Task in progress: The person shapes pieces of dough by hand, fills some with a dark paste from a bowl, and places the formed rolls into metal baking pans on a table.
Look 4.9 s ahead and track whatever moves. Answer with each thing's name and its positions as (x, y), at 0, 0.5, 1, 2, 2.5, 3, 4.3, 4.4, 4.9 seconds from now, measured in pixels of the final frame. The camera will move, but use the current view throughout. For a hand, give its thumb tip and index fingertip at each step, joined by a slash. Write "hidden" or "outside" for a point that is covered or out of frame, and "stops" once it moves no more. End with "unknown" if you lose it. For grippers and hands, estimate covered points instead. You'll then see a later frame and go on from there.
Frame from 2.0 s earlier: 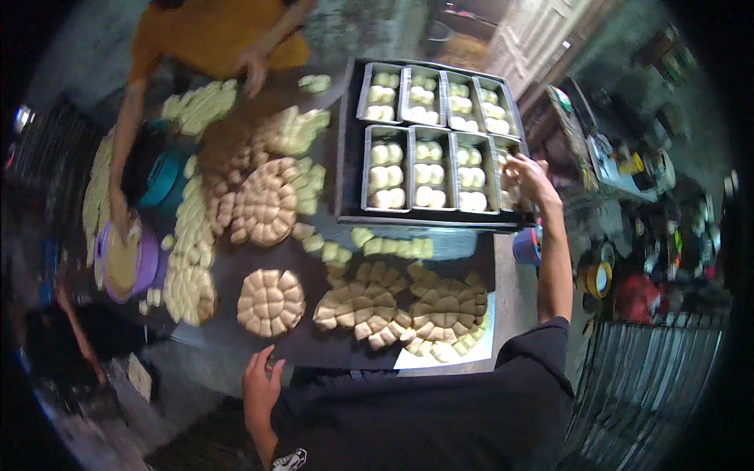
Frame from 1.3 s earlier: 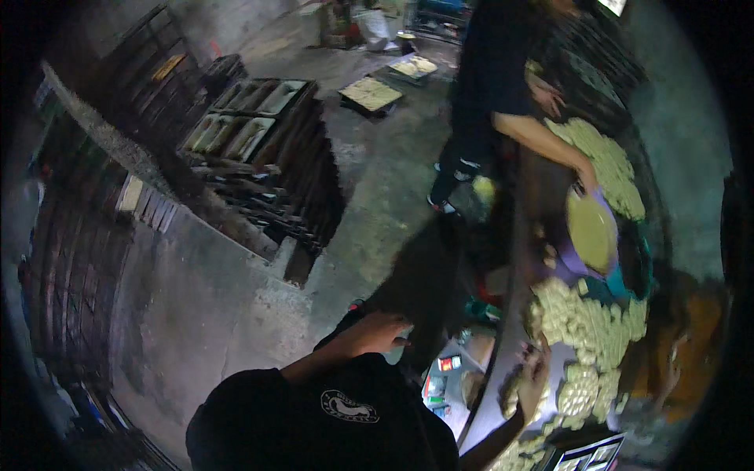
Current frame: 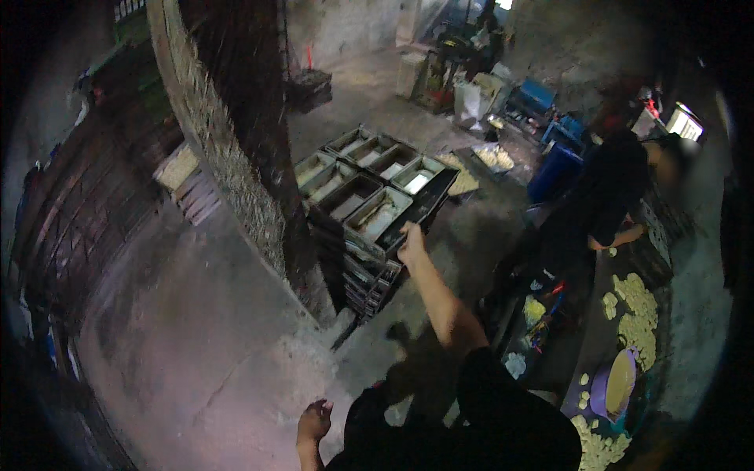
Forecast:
dark baking tray with eight metal loaf pans: (371, 188) (458, 213) (536, 297) (563, 400) (583, 374) (593, 384) stops
small pale dough piece: hidden hidden hidden hidden hidden hidden (500, 122) (491, 111) (526, 132)
left hand: (334, 402)/(327, 399) (352, 354)/(357, 356) (437, 192)/(438, 209) (584, 302)/(599, 317) (583, 293)/(593, 305) (503, 201)/(509, 211) (481, 101)/(499, 111) (472, 97)/(492, 107) (511, 131)/(515, 144)
right hand: (408, 223)/(412, 226) (509, 298)/(507, 299) (477, 437)/(508, 423) outside outside (511, 229)/(521, 228) (493, 126)/(509, 134) (492, 113)/(511, 122) (524, 131)/(529, 132)

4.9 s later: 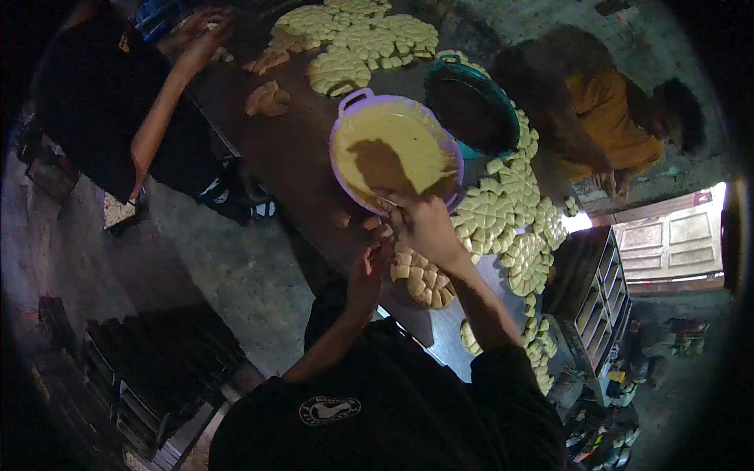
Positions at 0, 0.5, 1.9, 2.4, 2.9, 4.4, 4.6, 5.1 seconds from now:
small pale dough piece: (386, 204) (394, 221) (490, 379) (427, 333) (438, 316) stops
small pale dough piece: hidden hidden hidden hidden hidden (453, 364) (406, 294) (375, 200)
left hand: (394, 252)/(387, 235) (385, 244)/(385, 239) (487, 383)/(498, 369) (429, 329)/(431, 322) (419, 312)/(418, 295) (467, 389)/(493, 347) (423, 326)/(425, 267) (364, 252)/(365, 251)
right hand: (393, 213)/(387, 194) (404, 212)/(401, 192) (499, 391)/(517, 373) (422, 348)/(446, 323) (443, 337)/(450, 329) (467, 339)/(488, 293) (428, 292)/(442, 248) (388, 217)/(371, 202)

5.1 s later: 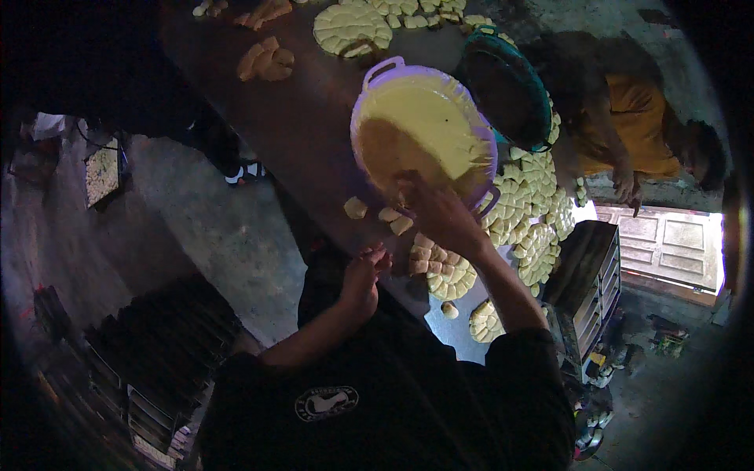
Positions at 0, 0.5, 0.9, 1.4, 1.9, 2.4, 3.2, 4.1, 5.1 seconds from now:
small pale dough piece: (402, 195) (456, 277) (514, 350) (513, 393) (521, 382) (493, 305) (450, 311) stops
small pale dough piece: hidden hidden hidden hidden hidden hidden (536, 287) (510, 383) (428, 245)
left hand: (382, 245)/(381, 240) (417, 264)/(430, 252) (499, 359)/(511, 333) (508, 377)/(514, 372) (514, 364)/(524, 357) (501, 296)/(500, 288) (469, 318)/(472, 302) (481, 413)/(511, 374) (387, 251)/(394, 232)
right hand: (413, 211)/(395, 193) (472, 273)/(475, 238) (503, 360)/(520, 350) (508, 406)/(516, 402) (517, 394)/(547, 374) (492, 313)/(507, 295) (532, 287)/(536, 282) (488, 355)/(511, 319) (443, 240)/(454, 199)

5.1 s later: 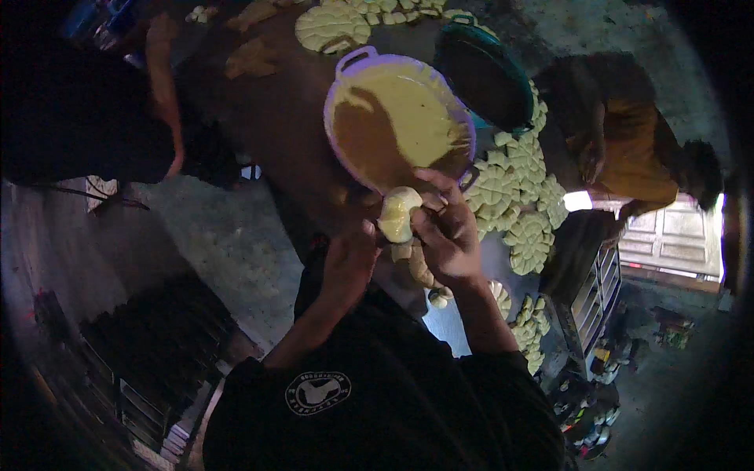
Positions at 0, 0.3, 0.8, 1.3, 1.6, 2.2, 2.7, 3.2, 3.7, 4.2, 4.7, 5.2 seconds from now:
small pale dough piece: (398, 214) (468, 295) (504, 380) (515, 394) (500, 362) (460, 315) (452, 308) stops
small pale dough piece: hidden hidden hidden hidden hidden hidden (514, 309) (545, 312) (526, 323) (486, 98) (494, 133) (549, 295)
left hand: (363, 230)/(372, 212) (426, 276)/(446, 259) (488, 355)/(493, 339) (497, 379)/(509, 368) (476, 339)/(484, 333) (427, 284)/(437, 283) (440, 297)/(449, 296) (482, 323)/(486, 316) (514, 359)/(535, 317) (462, 182)/(456, 153) (454, 168)/(460, 154) (532, 295)/(542, 275)
right hand: (415, 211)/(425, 171) (468, 305)/(480, 270) (488, 386)/(499, 380) (505, 384)/(517, 380) (477, 373)/(503, 351) (446, 323)/(454, 318) (509, 311)/(512, 306) (537, 315)/(545, 307) (518, 311)/(536, 274) (486, 109)/(484, 99) (505, 123)/(493, 113) (536, 317)/(560, 295)

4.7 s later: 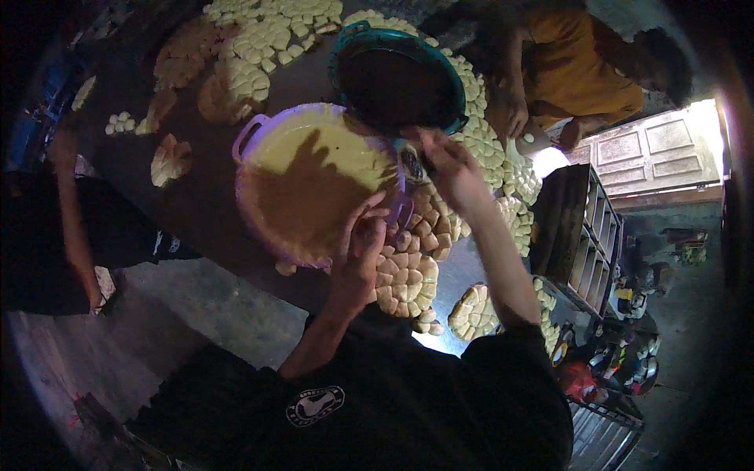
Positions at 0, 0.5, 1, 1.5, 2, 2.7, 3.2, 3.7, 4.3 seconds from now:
small pale dough piece: (410, 159) (512, 318) (522, 386) (521, 398) (476, 320) (440, 317) stops
small pale dough piece: hidden hidden hidden hidden hidden hidden (526, 293) (542, 340) (409, 148)
left hand: (371, 222)/(378, 199) (492, 325)/(501, 298) (516, 371)/(522, 365) (505, 391)/(515, 383) (476, 313)/(478, 310) (444, 306)/(446, 300) (470, 340)/(474, 334) (534, 387)/(546, 350) (392, 230)/(378, 204)
right hand: (420, 142)/(406, 131) (507, 338)/(525, 315) (527, 398)/(532, 394) (524, 413)/(540, 401) (477, 332)/(488, 313) (468, 313)/(468, 305) (521, 298)/(527, 288) (528, 344)/(544, 313) (414, 154)/(406, 136)

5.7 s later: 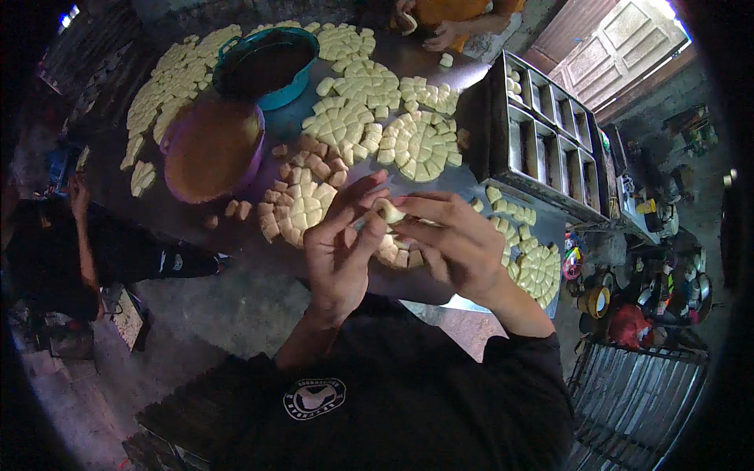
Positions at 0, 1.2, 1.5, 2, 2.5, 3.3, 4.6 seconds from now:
small pale dough piece: (388, 212) (338, 300) (313, 263) (319, 259) (316, 255) hidden hidden
small pale dough piece: hidden (472, 223) (472, 223) (472, 223) (448, 200) (231, 159) (291, 170)
left hand: (377, 218)/(379, 192) (337, 293)/(338, 279) (277, 251)/(283, 242) (314, 270)/(319, 255) (323, 260)/(319, 251) (259, 173)/(238, 149) (274, 178)/(294, 163)
right hand: (407, 243)/(398, 226) (331, 303)/(342, 281) (319, 274)/(329, 249) (438, 267)/(438, 259) (451, 207)/(455, 196) (256, 152)/(261, 124) (319, 193)/(315, 157)

